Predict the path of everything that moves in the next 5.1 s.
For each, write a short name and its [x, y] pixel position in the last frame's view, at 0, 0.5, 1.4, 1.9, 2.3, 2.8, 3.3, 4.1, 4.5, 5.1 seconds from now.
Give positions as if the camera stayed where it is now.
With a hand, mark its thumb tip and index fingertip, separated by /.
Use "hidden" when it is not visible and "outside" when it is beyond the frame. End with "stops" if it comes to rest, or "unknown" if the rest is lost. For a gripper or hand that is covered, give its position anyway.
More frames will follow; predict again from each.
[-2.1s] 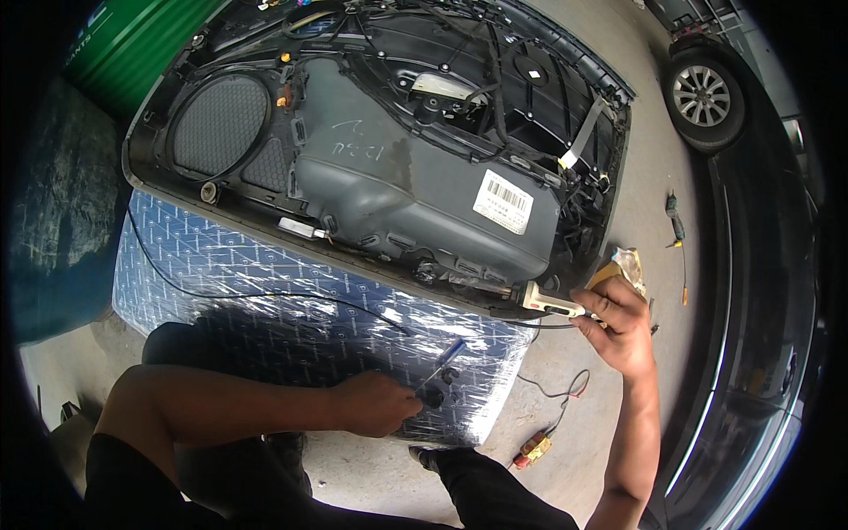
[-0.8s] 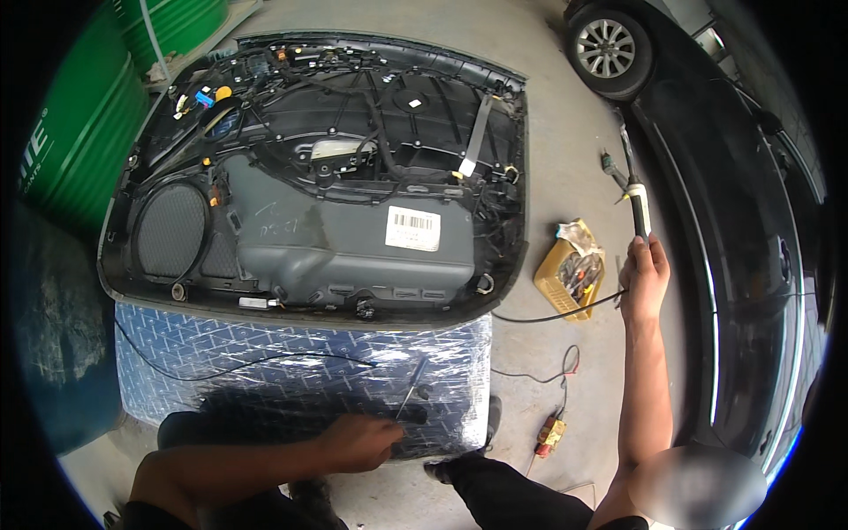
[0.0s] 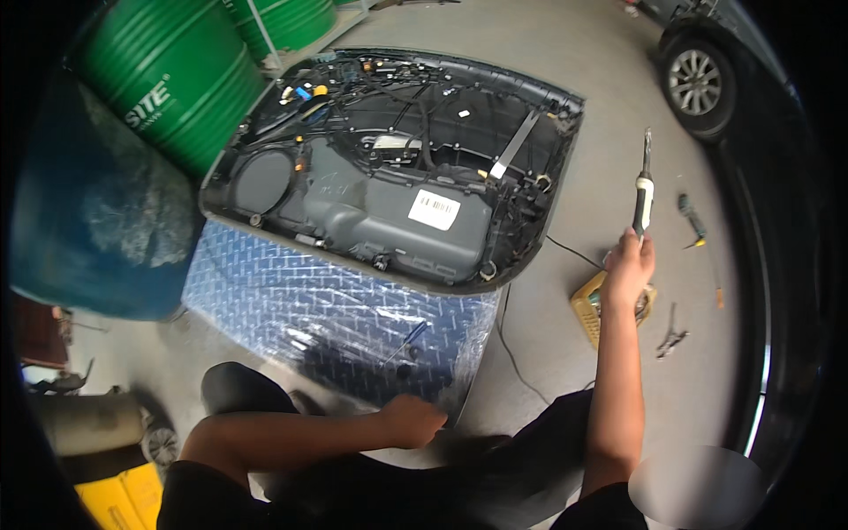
white and black soldering iron: [644, 192] [590, 222] [552, 194] [555, 182] [527, 223] [565, 202] [562, 175] [550, 182] [567, 152] [492, 177]
left hand: [430, 431]/[428, 423] [363, 362]/[360, 359] [394, 348]/[385, 345] [397, 340]/[385, 336] [402, 349]/[394, 340] [434, 358]/[427, 349] [421, 301]/[410, 293] [353, 280]/[355, 277] [371, 149]/[368, 174] [342, 229]/[372, 263]
right hand: [630, 228]/[629, 233] [555, 238]/[555, 247] [525, 213]/[527, 213] [534, 210]/[537, 212] [507, 259]/[511, 259] [544, 235]/[548, 232] [551, 206]/[554, 201] [547, 215]/[557, 215] [558, 200]/[568, 196] [476, 264]/[481, 257]

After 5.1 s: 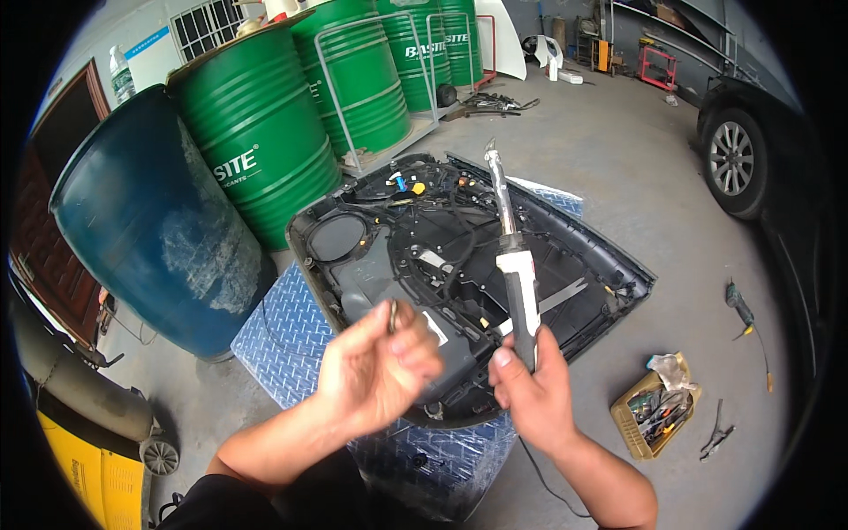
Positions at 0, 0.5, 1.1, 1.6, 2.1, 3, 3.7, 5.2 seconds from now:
white and black soldering iron: [517, 272] [506, 290] [549, 300] [537, 305] [517, 316] [506, 326] [515, 330] [424, 393]
small black plastic strip: [394, 315] [441, 378] [490, 364] hidden hidden hidden hidden hidden
left hand: [380, 293]/[398, 324] [427, 372]/[441, 398] [493, 374]/[488, 388] [522, 431]/[513, 422] [495, 465]/[489, 456] [472, 460]/[457, 454] [480, 470]/[467, 451] outside/[500, 517]
right hand: [497, 349]/[504, 345] [491, 376]/[495, 370] [512, 389]/[527, 372] [517, 384]/[528, 376] [506, 381]/[519, 372] [501, 399]/[508, 383] [502, 405]/[512, 388] [450, 418]/[453, 409]

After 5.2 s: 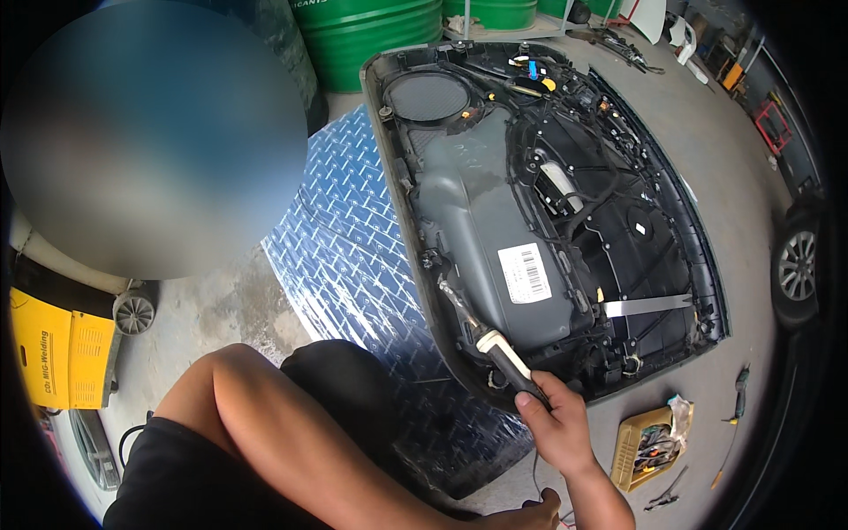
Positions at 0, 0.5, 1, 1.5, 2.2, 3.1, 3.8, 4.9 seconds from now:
white and black soldering iron: [496, 348] [490, 338] [485, 341] [482, 340] [482, 342] [473, 326] [462, 321] [753, 331]
left hand: outside outside/[518, 527] outside/[517, 525] outside/[515, 523] outside/[513, 523] outside/[510, 529] outside [530, 496]/[539, 489]
right hand: [517, 397]/[520, 383] [507, 389]/[519, 365] [512, 394]/[519, 359] [509, 391]/[514, 356] [508, 398]/[514, 361] [499, 408]/[500, 371] [485, 397]/[486, 360] [742, 392]/[734, 368]

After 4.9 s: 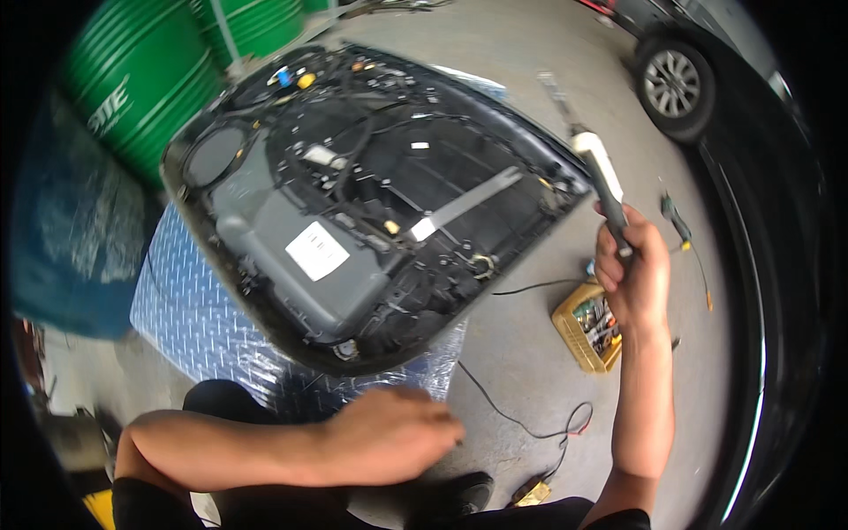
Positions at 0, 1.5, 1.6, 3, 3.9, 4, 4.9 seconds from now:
white and black soldering iron: [592, 155] [589, 198] [589, 198] [552, 218] [554, 208] [543, 202] [505, 242]
left hand: [441, 444]/[446, 433] [462, 257]/[463, 253] [461, 257]/[462, 252] [468, 255]/[461, 250] [469, 266]/[462, 273] [472, 282]/[456, 274] [395, 360]/[393, 343]
right hand: [625, 220]/[598, 203] [612, 238]/[599, 236] [611, 237]/[598, 235] [574, 253]/[562, 256] [550, 246]/[553, 240] [530, 241]/[539, 242] [496, 285]/[505, 288]

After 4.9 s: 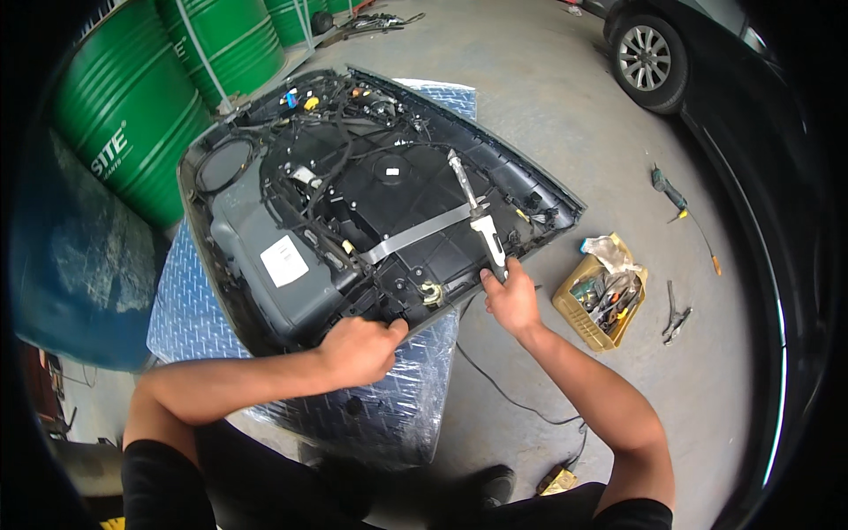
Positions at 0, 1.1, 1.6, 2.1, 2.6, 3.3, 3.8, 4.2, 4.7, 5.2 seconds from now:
white and black soldering iron: [485, 231] [522, 203] [535, 212] [524, 220] [537, 218] [543, 261] [530, 299] [522, 301] stops
left hand: [391, 352]/[387, 335] [430, 305]/[432, 288] [429, 306]/[432, 288] [431, 304]/[435, 288] stops
right hand: [482, 271]/[494, 274] [546, 241]/[541, 220] [546, 271]/[536, 212] [569, 245]/[567, 214] [591, 265]/[562, 239] [582, 287]/[574, 272] [569, 307]/[567, 301] [559, 309]/[558, 305] [554, 312]/[557, 311] [554, 318]/[561, 316]

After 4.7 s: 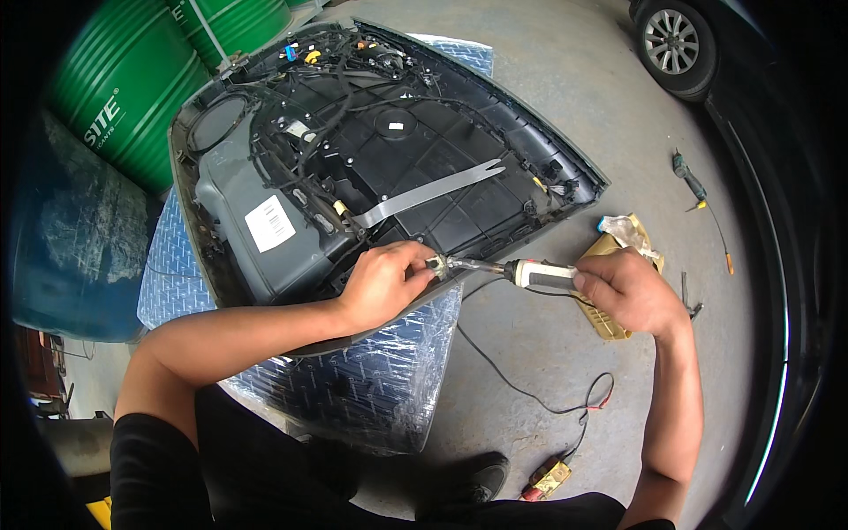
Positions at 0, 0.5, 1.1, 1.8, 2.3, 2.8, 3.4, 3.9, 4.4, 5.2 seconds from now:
right hand: [576, 281]/[576, 284] [575, 289]/[581, 291] [580, 286]/[584, 288] [580, 288]/[584, 290] [581, 289]/[592, 294] [579, 289]/[587, 292] [580, 291]/[589, 293] [589, 289]/[600, 293] [580, 294]/[589, 296] [587, 295]/[595, 291]

